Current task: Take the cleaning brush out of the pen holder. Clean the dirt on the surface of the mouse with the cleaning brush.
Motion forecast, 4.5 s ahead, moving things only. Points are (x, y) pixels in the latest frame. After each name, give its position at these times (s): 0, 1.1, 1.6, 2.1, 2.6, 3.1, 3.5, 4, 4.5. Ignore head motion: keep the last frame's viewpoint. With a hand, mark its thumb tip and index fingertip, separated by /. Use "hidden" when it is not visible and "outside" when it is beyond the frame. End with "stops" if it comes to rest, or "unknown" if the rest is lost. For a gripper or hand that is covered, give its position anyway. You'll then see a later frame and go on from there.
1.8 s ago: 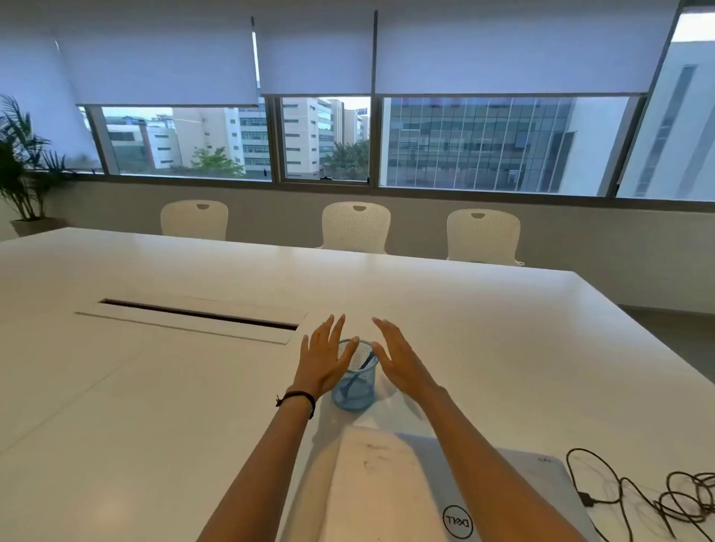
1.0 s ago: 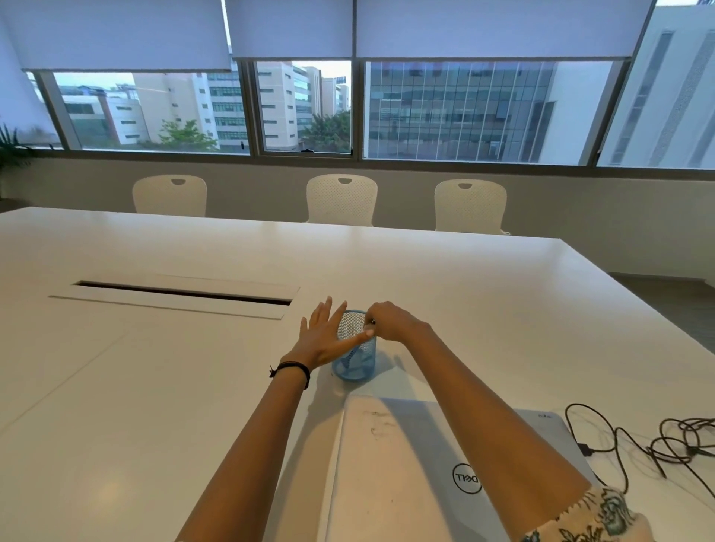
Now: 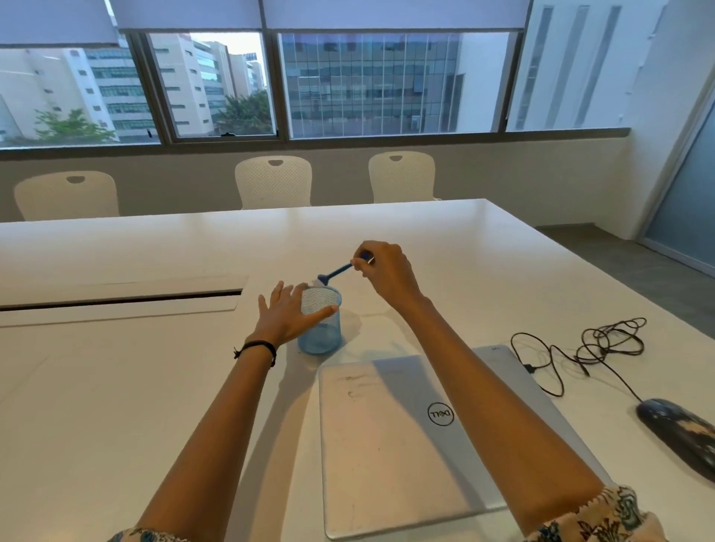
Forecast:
blue cleaning brush: (343, 268) (563, 263) (700, 302) outside outside outside outside outside outside
black wired mouse: (681, 436) (681, 436) (681, 436) (681, 436) (681, 436) (690, 442) (706, 458) outside outside
left hand: (335, 311)/(307, 283) (493, 282)/(488, 254) (599, 344)/(600, 315) (662, 417)/(665, 372) (655, 442)/(675, 385) (651, 438)/(678, 391) (662, 450)/(696, 401) (714, 507)/outside outside
right hand: (352, 258)/(356, 258) (602, 259)/(586, 260) outside outside outside outside outside outside outside

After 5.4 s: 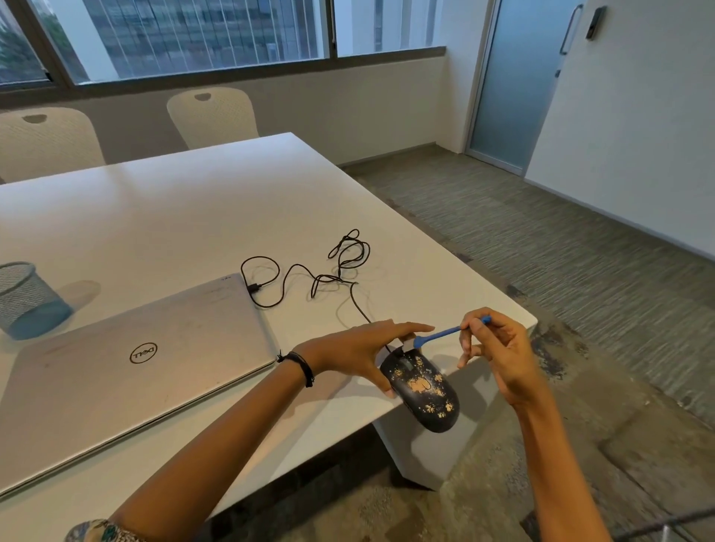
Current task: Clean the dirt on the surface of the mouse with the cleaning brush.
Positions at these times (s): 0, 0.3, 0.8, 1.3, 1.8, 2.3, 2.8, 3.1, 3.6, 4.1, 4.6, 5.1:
blue cleaning brush: (445, 333) (445, 344) (469, 371) (459, 354) (465, 359) (478, 371) (490, 383) (482, 367) (474, 368) (490, 383) (499, 395) (503, 405)
black wired mouse: (421, 389) (426, 396) (428, 402) (428, 406) stops
left hand: (399, 388)/(427, 325) (407, 394)/(434, 329) (410, 399)/(440, 336) (408, 403)/(441, 340) (410, 404)/(443, 339) (410, 403)/(442, 339) (411, 404)/(441, 339) (410, 405)/(441, 339) stops
right hand: (469, 317)/(457, 324) (468, 337)/(454, 342) (493, 356)/(480, 370) (483, 347)/(471, 357) (488, 350)/(475, 356) (508, 357)/(493, 367) (525, 370)/(505, 377) (514, 355)/(497, 362) (499, 358)/(485, 366) (527, 371)/(507, 380) (533, 379)/(517, 392) (532, 386)/(520, 401)

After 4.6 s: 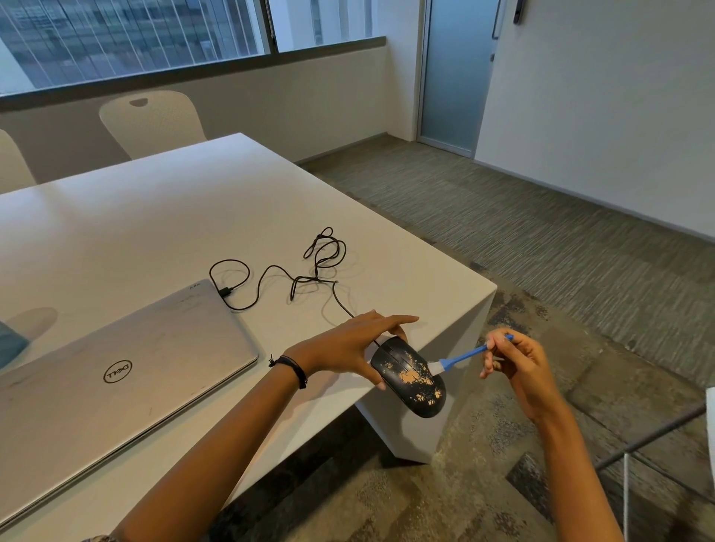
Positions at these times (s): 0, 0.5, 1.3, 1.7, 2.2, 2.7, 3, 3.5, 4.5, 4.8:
blue cleaning brush: (469, 354) (474, 363) (458, 347) (468, 357) (457, 337) (473, 361) (490, 368) (420, 338) (430, 337) (440, 349)
right hand: (496, 334)/(484, 349) (496, 341)/(488, 357) (487, 335)/(471, 344) (495, 334)/(483, 352) (487, 325)/(468, 337) (494, 331)/(488, 357) (506, 334)/(504, 358) (439, 332)/(426, 337) (450, 329)/(436, 336) (460, 332)/(448, 347)

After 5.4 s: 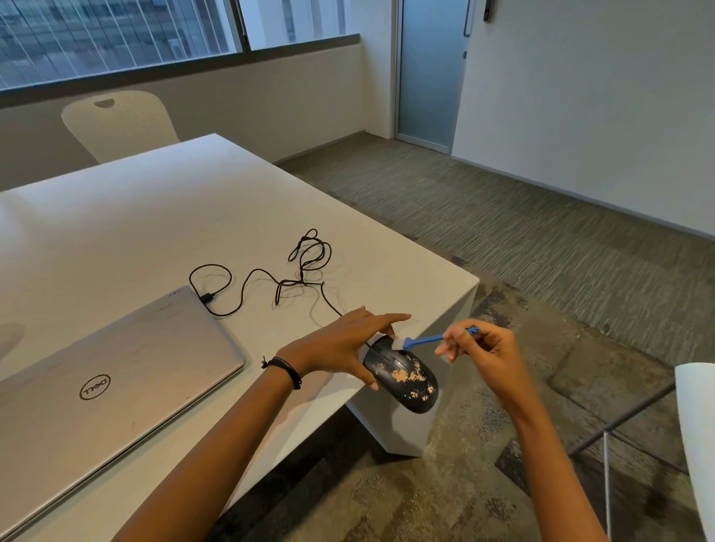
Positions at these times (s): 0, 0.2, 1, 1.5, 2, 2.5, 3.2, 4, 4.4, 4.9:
blue cleaning brush: (432, 339) (441, 346) (445, 346) (457, 345) (460, 359) (450, 350) (474, 373) (448, 347) (469, 364) (484, 354)
right hand: (452, 328)/(439, 337) (462, 330)/(451, 343) (472, 323)/(453, 333) (481, 326)/(466, 336) (483, 332)/(467, 348) (476, 332)/(457, 341) (492, 343)/(480, 361) (468, 331)/(452, 339) (498, 346)/(476, 354) (510, 347)/(489, 349)

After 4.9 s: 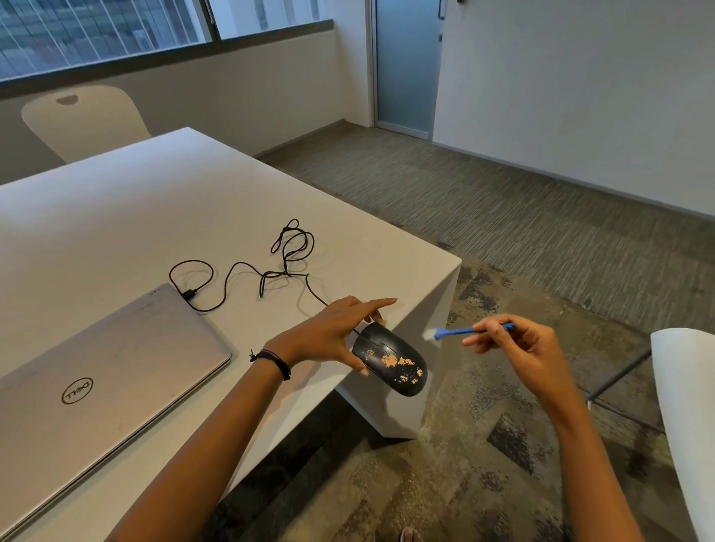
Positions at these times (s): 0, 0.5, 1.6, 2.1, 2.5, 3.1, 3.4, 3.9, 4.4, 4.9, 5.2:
blue cleaning brush: (467, 331) (427, 350) (438, 344) (449, 366) (460, 392) (420, 357) (435, 368) (459, 386) (457, 358) (464, 376) (470, 384)
right hand: (490, 321)/(472, 326) (446, 343)/(433, 345) (458, 346)/(442, 343) (466, 357)/(455, 364) (473, 380)/(463, 389) (437, 362)/(419, 355) (453, 370)/(438, 367) (474, 381)/(463, 386) (483, 359)/(465, 359) (487, 372)/(474, 375) (491, 377)/(478, 382)

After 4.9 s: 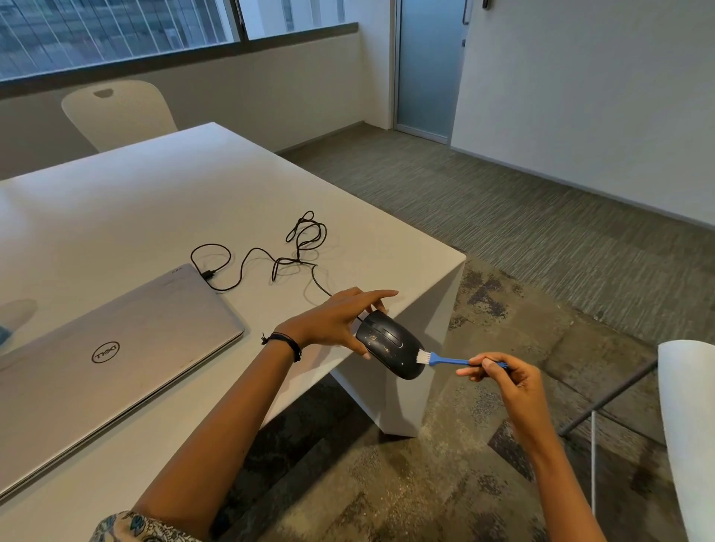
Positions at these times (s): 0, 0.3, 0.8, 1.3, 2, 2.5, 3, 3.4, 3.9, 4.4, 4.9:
blue cleaning brush: (459, 362) (465, 371) (440, 332) (462, 354) (384, 335) (398, 342) (406, 338) (416, 352) (447, 373) (386, 354) (403, 364)
right hand: (481, 360)/(468, 361) (486, 365)/(472, 369) (464, 328)/(448, 329) (486, 342)/(471, 349) (395, 334)/(386, 333) (407, 343)/(402, 339) (420, 340)/(408, 336) (433, 350)/(423, 348) (465, 365)/(452, 370) (393, 363)/(381, 354) (415, 375)/(405, 370)

